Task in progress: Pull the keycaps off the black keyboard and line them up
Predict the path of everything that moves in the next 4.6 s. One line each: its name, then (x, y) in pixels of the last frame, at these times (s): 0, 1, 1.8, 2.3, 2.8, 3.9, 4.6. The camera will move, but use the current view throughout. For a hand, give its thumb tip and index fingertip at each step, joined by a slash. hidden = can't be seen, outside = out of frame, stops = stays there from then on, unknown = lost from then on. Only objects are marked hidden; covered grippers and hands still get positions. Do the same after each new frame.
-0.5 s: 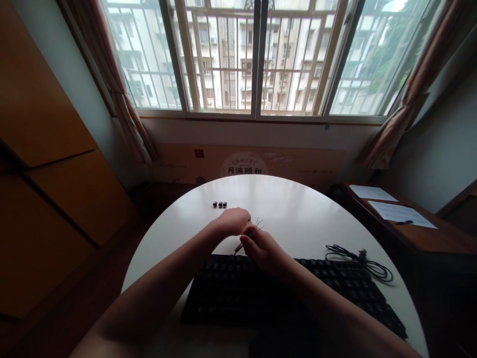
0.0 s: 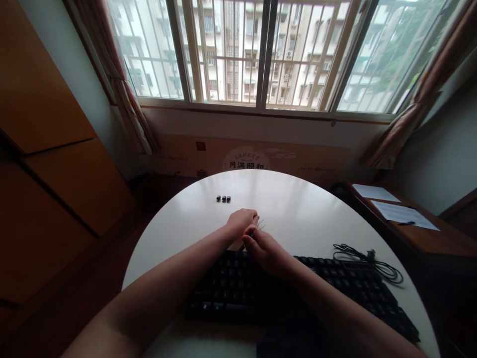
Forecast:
wire keycap puller: (251, 236) (287, 209) (284, 225) (294, 227) stops
black keycap: hidden (278, 225) (270, 227) (271, 222) hidden (232, 197) (232, 197)
left hand: (258, 218)/(255, 224) (264, 212)/(265, 218) (272, 234)/(272, 229) (272, 225)/(270, 220) (246, 184)/(243, 184) (234, 200)/(235, 199) (232, 201)/(234, 196)
right hand: (244, 238)/(246, 243) (280, 205)/(282, 213) (276, 225)/(276, 226) (287, 224)/(285, 228) (289, 223)/(288, 227) (286, 229)/(287, 233) (286, 229)/(288, 233)

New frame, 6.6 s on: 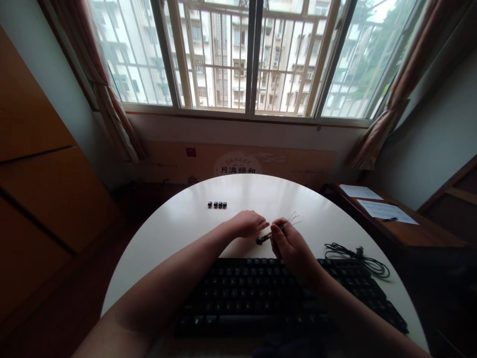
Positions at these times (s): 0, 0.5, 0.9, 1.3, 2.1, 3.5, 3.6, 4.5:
wire keycap puller: (279, 229) (300, 218) (299, 219) (292, 224) (290, 227) (265, 241) (264, 242) (300, 219)
black keycap: (259, 241) (279, 224) (260, 207) (231, 197) (229, 203) stops
left hand: (268, 226)/(261, 232) (278, 230)/(284, 227) (262, 211)/(266, 209) (233, 197)/(236, 196) (229, 205)/(235, 202) (268, 236)/(265, 237) (269, 236)/(265, 238) (282, 216)/(286, 224)
right hand: (272, 225)/(271, 232) (292, 217)/(291, 223) (289, 219)/(290, 224) (283, 225)/(284, 229) (280, 229)/(282, 233) (258, 241)/(258, 248) (256, 245)/(257, 251) (291, 218)/(291, 224)

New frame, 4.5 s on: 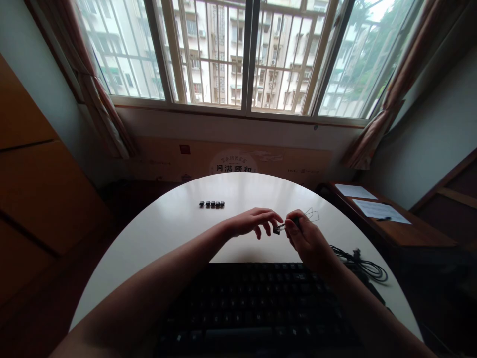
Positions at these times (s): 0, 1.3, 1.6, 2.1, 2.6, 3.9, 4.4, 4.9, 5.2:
wire keycap puller: (296, 222) (293, 222) (293, 222) (291, 223) (292, 223) (261, 256) (289, 227) (299, 220) (299, 219)
black keycap: (277, 230) (233, 198) (228, 207) stops
black keycap: hidden hidden hidden hidden hidden hidden (265, 239) (283, 226) (282, 229)
left hand: (277, 219)/(281, 227) (235, 198)/(237, 196) (229, 208)/(236, 206) (227, 206)/(233, 202) (227, 186)/(230, 180) (270, 217)/(272, 225) (271, 216)/(272, 226) (287, 234)/(286, 231) (287, 238)/(287, 231)
right hand: (286, 221)/(286, 227) (283, 222)/(284, 227) (283, 222)/(284, 227) (282, 223)/(283, 227) (282, 224)/(283, 229) (252, 264)/(254, 264) (287, 221)/(284, 232) (290, 215)/(290, 223) (290, 215)/(292, 224)

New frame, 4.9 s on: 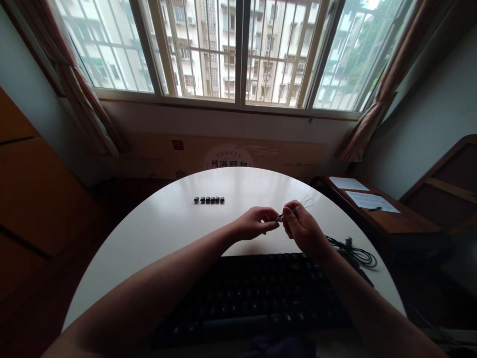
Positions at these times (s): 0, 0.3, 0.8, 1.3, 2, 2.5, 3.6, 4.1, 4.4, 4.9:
wire keycap puller: (293, 212) (293, 211) (295, 209) (302, 207) (294, 212) (293, 213) (289, 218) (267, 236) (267, 238) (265, 242)
black keycap: (278, 219) (277, 222) (276, 220) (229, 179) (231, 202) stops
left hand: (282, 226)/(281, 223) (281, 230)/(282, 223) (280, 227)/(282, 221) (232, 173)/(237, 175) (233, 203)/(236, 201) (229, 201)/(230, 197) (224, 170)/(229, 172) (266, 208)/(267, 219) (268, 218)/(262, 229) (266, 219)/(261, 229)
right hand: (284, 208)/(285, 215) (284, 208)/(286, 216) (288, 206)/(289, 216) (293, 205)/(293, 211) (284, 211)/(286, 218) (282, 212)/(284, 217) (280, 218)/(280, 224) (258, 240)/(262, 245) (257, 240)/(260, 247) (254, 251)/(256, 252)

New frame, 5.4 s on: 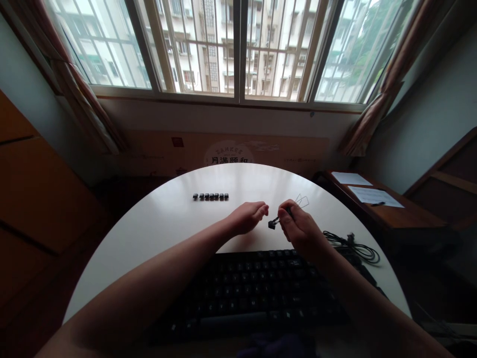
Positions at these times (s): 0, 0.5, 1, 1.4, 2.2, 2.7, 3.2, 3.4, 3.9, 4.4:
wire keycap puller: (288, 212) (291, 208) (295, 206) (290, 209) (284, 211) (281, 213) (282, 213) (281, 213) (281, 213) (270, 217)
black keycap: (271, 225) (272, 215) (263, 210) (239, 179) (238, 185) (231, 193) stops
left hand: (267, 208)/(267, 218) (276, 217)/(277, 219) (267, 207)/(273, 209) (247, 180)/(243, 176) (241, 186)/(241, 186) (231, 196)/(238, 190) (229, 196)/(237, 189) (231, 195)/(238, 186) (246, 208)/(247, 204) (244, 246)/(237, 255)
right hand: (279, 210)/(280, 218) (282, 209)/(278, 213) (287, 206)/(284, 209) (282, 209)/(280, 213) (278, 211)/(275, 213) (274, 214)/(272, 217) (274, 214)/(273, 217) (274, 214)/(273, 217) (274, 214)/(272, 216) (265, 215)/(263, 218)

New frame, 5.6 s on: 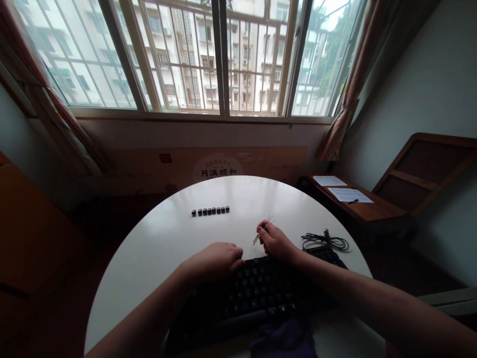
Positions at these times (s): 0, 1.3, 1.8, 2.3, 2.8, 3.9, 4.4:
wire keycap puller: (262, 231) (262, 249) (275, 235) (271, 250) (276, 235) hidden hidden
black keycap: hidden hidden (259, 247) (250, 244) (247, 247) (239, 209) (234, 208)
left hand: (243, 262)/(237, 268) (245, 263)/(237, 267) (244, 264)/(238, 267) (249, 247)/(250, 248) (248, 250)/(249, 251) (236, 252)/(232, 255) (236, 256)/(231, 257)
right hand: (258, 227)/(259, 233) (255, 258)/(259, 258) (266, 237)/(268, 243) (265, 254)/(261, 255) (274, 241)/(261, 240) (239, 211)/(239, 210) (233, 210)/(233, 208)

